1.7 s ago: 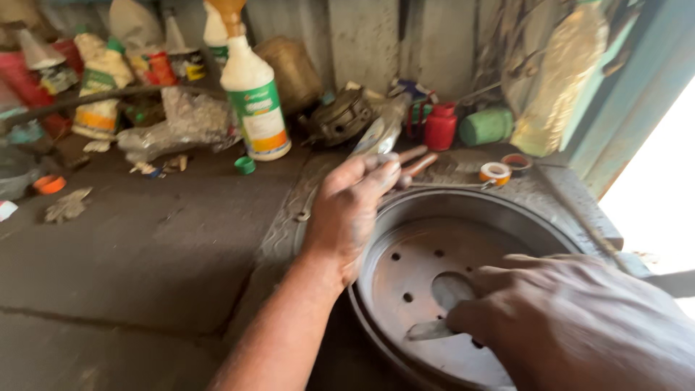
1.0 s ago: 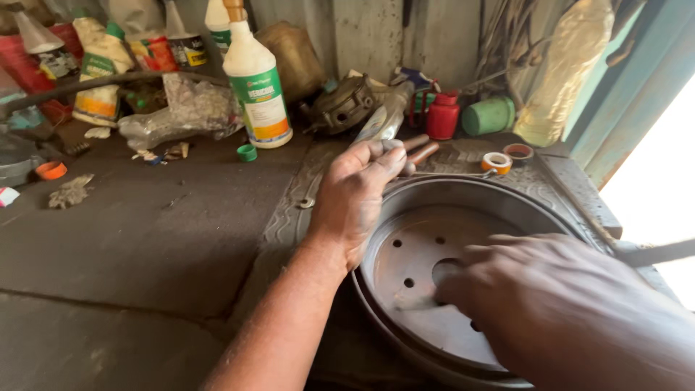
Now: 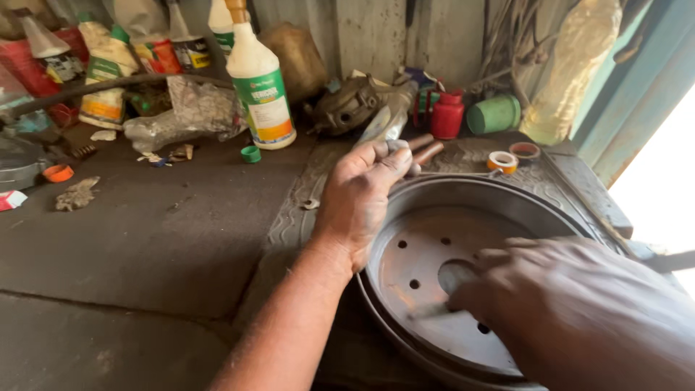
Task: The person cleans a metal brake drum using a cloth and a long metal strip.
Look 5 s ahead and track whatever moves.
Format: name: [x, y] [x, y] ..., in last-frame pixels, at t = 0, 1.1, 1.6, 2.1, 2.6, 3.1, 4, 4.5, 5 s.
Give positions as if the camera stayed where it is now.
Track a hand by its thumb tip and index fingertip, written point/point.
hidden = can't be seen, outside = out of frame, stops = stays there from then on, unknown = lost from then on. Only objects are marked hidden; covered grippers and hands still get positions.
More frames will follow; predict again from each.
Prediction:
long flat metal strip: [665, 263] [625, 258] [630, 258] [674, 261] [607, 253] [642, 271] [623, 260] [607, 259] [615, 260]
left hand: [401, 155]/[413, 163] [399, 158]/[409, 178] [390, 166]/[400, 170] [409, 155]/[418, 166] [399, 158]/[410, 164] [402, 159]/[409, 171] [400, 162]/[412, 165] [404, 162]/[412, 178] [395, 159]/[406, 165]
right hand: [479, 315]/[446, 310] [453, 316]/[449, 319] [484, 304]/[467, 310] [472, 302]/[459, 305] [470, 295]/[460, 302] [463, 316]/[455, 307] [456, 299]/[447, 302] [468, 303]/[452, 303] [461, 297]/[449, 302]

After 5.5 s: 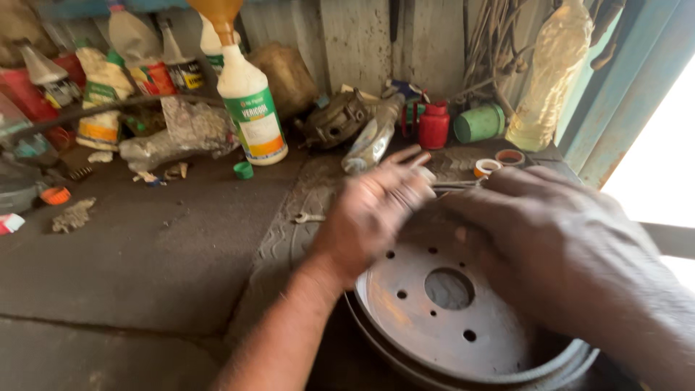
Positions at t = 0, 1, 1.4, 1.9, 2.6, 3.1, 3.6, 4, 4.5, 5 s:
long flat metal strip: [662, 239] [538, 114] [563, 146] [501, 154] [494, 146] [469, 149] [468, 157] [458, 148] [442, 145] [449, 153]
left hand: [421, 179]/[432, 178] [422, 199]/[433, 184] [452, 236]/[450, 213] [370, 169]/[374, 163] stops
right hand: [462, 238]/[447, 208] [519, 149]/[529, 137] [540, 141]/[547, 128] [435, 241]/[445, 244] [426, 246]/[430, 237] [429, 240]/[437, 245] [427, 242]/[431, 233] [416, 237]/[417, 234] [408, 236]/[413, 229] [413, 236]/[418, 234]

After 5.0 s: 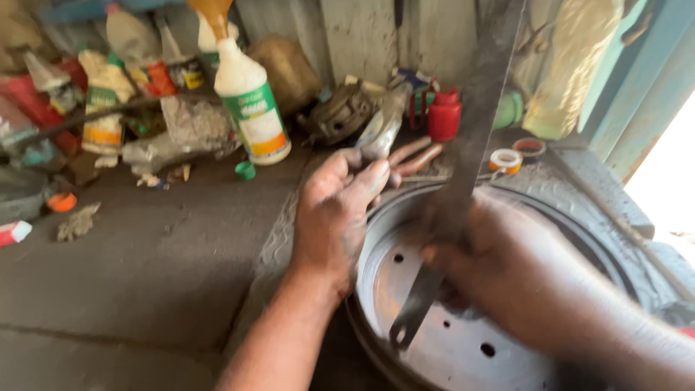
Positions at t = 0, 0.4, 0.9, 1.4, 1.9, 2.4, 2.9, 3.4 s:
long flat metal strip: [469, 147] [491, 132] [480, 134] [537, 127] [594, 177] [645, 223] [642, 232] [594, 237]
left hand: [380, 167]/[384, 160] [382, 166]/[386, 160] [383, 166]/[388, 162] [427, 175]/[442, 182] [449, 208]/[451, 228] [400, 211]/[389, 193] [387, 216]/[395, 200] [392, 221]/[397, 199]
right hand: [429, 242]/[434, 238] [422, 242]/[421, 238] [424, 241]/[427, 250] [460, 185]/[458, 176] [448, 214]/[443, 181] [484, 329]/[470, 309] [470, 332]/[488, 331] [445, 323]/[467, 327]

